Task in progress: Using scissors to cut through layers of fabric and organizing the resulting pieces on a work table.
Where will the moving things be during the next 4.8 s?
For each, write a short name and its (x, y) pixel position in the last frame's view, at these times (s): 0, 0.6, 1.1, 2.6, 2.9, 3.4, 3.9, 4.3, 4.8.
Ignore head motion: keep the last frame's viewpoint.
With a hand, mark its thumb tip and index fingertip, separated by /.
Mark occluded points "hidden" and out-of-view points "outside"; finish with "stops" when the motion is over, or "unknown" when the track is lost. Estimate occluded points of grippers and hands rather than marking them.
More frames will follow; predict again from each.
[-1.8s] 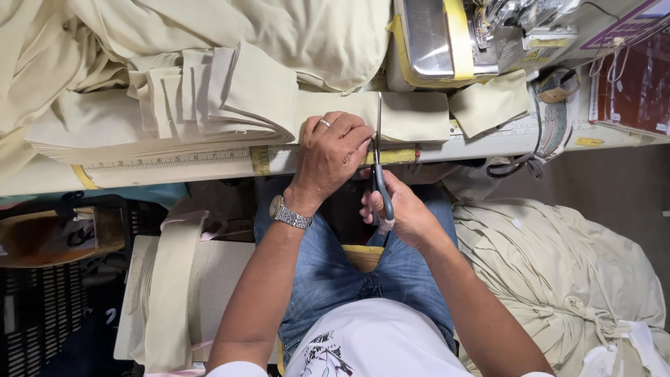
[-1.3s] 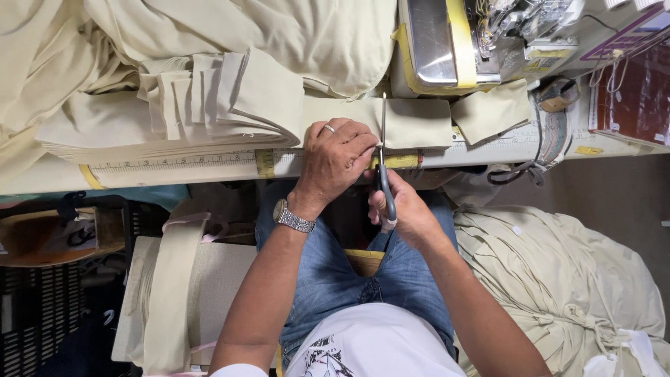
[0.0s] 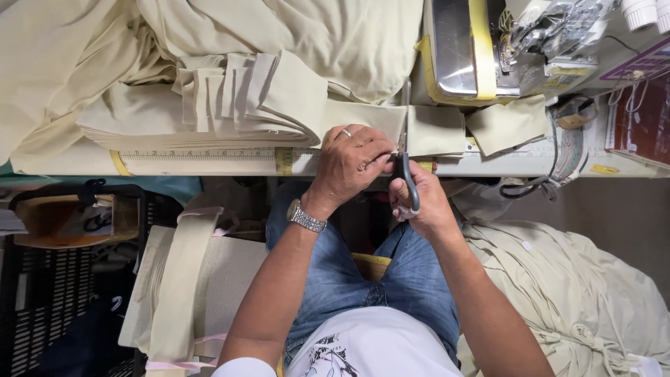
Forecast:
black-handled scissors: (404, 162) (418, 160) (408, 201) (393, 194) (394, 182) (397, 174) (400, 164) (402, 159) (404, 159)
right hand: (392, 178)/(387, 171) (406, 192)/(397, 177) (415, 227)/(382, 211) (382, 219)/(375, 201) (384, 202)/(376, 186) (387, 195)/(378, 183) (389, 190)/(382, 180) (391, 183)/(385, 179) (393, 181)/(386, 174)

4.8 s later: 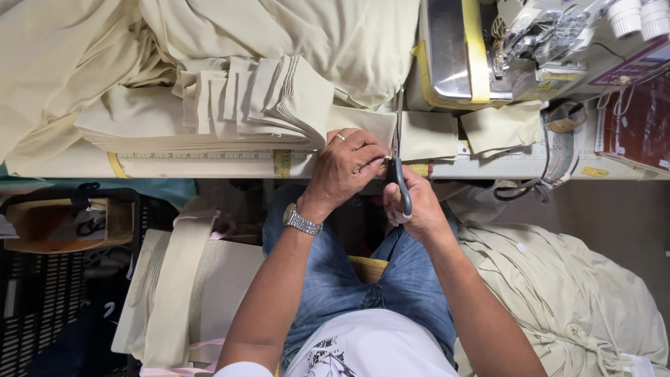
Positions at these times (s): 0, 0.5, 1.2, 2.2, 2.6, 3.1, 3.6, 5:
black-handled scissors: (398, 162) (398, 165) (407, 173) (473, 188) (392, 221) (388, 189) (385, 185) (393, 187)
left hand: (382, 159)/(385, 156) (380, 158)/(383, 156) (374, 157)/(378, 152) (375, 151)/(375, 153) (378, 151)/(378, 150) (381, 153)/(381, 152) (376, 153)/(375, 155) (385, 132)/(382, 121)
right hand: (388, 184)/(381, 178) (386, 184)/(380, 177) (386, 205)/(384, 182) (458, 205)/(448, 189) (381, 249)/(376, 229) (375, 210)/(371, 196) (381, 208)/(376, 203) (379, 213)/(374, 195)

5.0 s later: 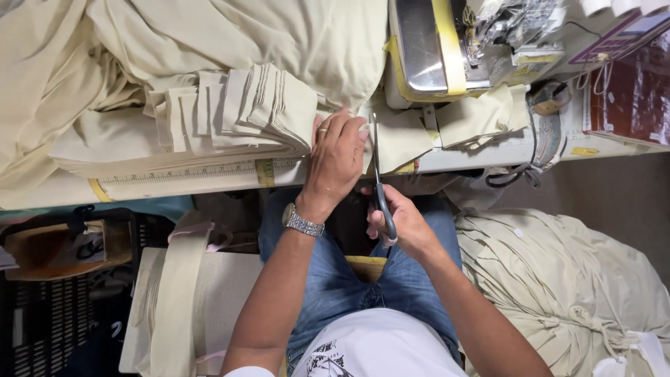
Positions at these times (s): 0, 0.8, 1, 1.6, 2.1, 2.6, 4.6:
black-handled scissors: (379, 186) (381, 180) (385, 183) (437, 206) (616, 93) (640, 93) hidden
stack of cream fabric strips with folded ends: (225, 128) (229, 116) (232, 114) (245, 108) (252, 116) (249, 120) (221, 134)
left hand: (366, 131)/(363, 120) (364, 143)/(362, 146) (362, 148)/(358, 150) (361, 154)/(362, 138) (399, 168)/(396, 149) (420, 151)/(416, 143) (120, 155)/(117, 169)
right hand: (368, 212)/(363, 194) (358, 211)/(358, 194) (358, 214)/(357, 196) (397, 250)/(403, 198) (600, 113)/(607, 109) (484, 115)/(504, 106) (489, 224)/(501, 214)

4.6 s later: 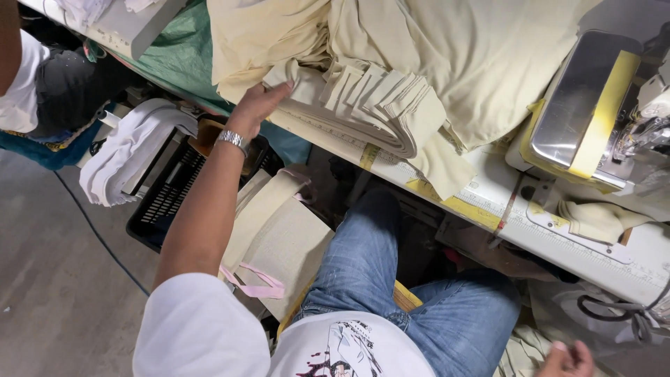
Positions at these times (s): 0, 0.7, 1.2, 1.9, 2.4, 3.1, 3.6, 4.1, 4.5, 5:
stack of cream fabric strips with folded ends: (361, 107) (362, 110) (331, 77) (263, 4) outside (306, 9) hidden hidden hidden hidden
bundle of cream fabric strips: (256, 215) (256, 215) (256, 215) (256, 215) (256, 215) (256, 215) (256, 215) (251, 219) (253, 215) (272, 204)
left hand: (296, 85)/(288, 95) (286, 96)/(261, 88) unknown
right hand: (560, 344)/(581, 344) (496, 297)/(509, 290) (496, 295)/(510, 289) (495, 288)/(513, 282) (489, 284)/(504, 279) (488, 285)/(502, 279) (482, 287)/(496, 282) (482, 286)/(495, 280) (429, 258)/(434, 250) (350, 232)/(351, 223)

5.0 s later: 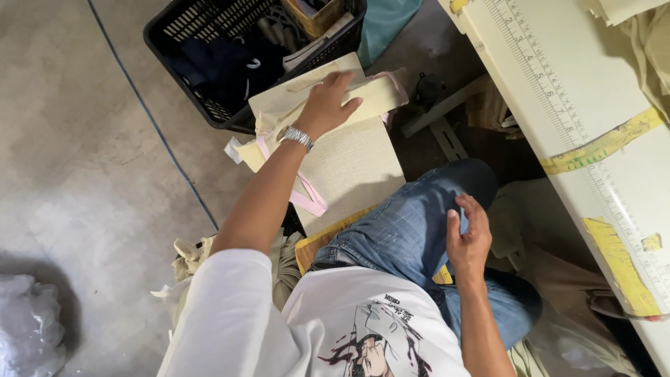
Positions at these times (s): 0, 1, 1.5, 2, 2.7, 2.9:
black-handled scissors: hidden outside outside outside (402, 145) (390, 165)
bundle of cream fabric strips: (351, 108) (328, 105) stops
pink fabric tie: (389, 82) (399, 93) (401, 87) (404, 91) (396, 113) (320, 43)
left hand: (360, 100)/(354, 77) (392, 82)/(402, 73) (386, 69)/(384, 69) (404, 82)/(398, 86) (396, 108)/(394, 107) (304, 68)/(302, 58)
right hand: (452, 212)/(456, 201) outside (617, 376)/(626, 373) outside/(509, 364) (399, 173)/(418, 149) (404, 183)/(401, 164)

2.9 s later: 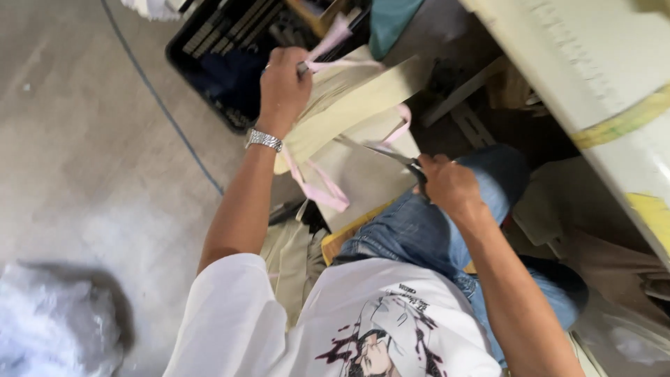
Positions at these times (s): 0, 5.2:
bundle of cream fabric strips: (340, 110) (332, 71)
left hand: (313, 77)/(310, 67) (412, 72)/(413, 66)

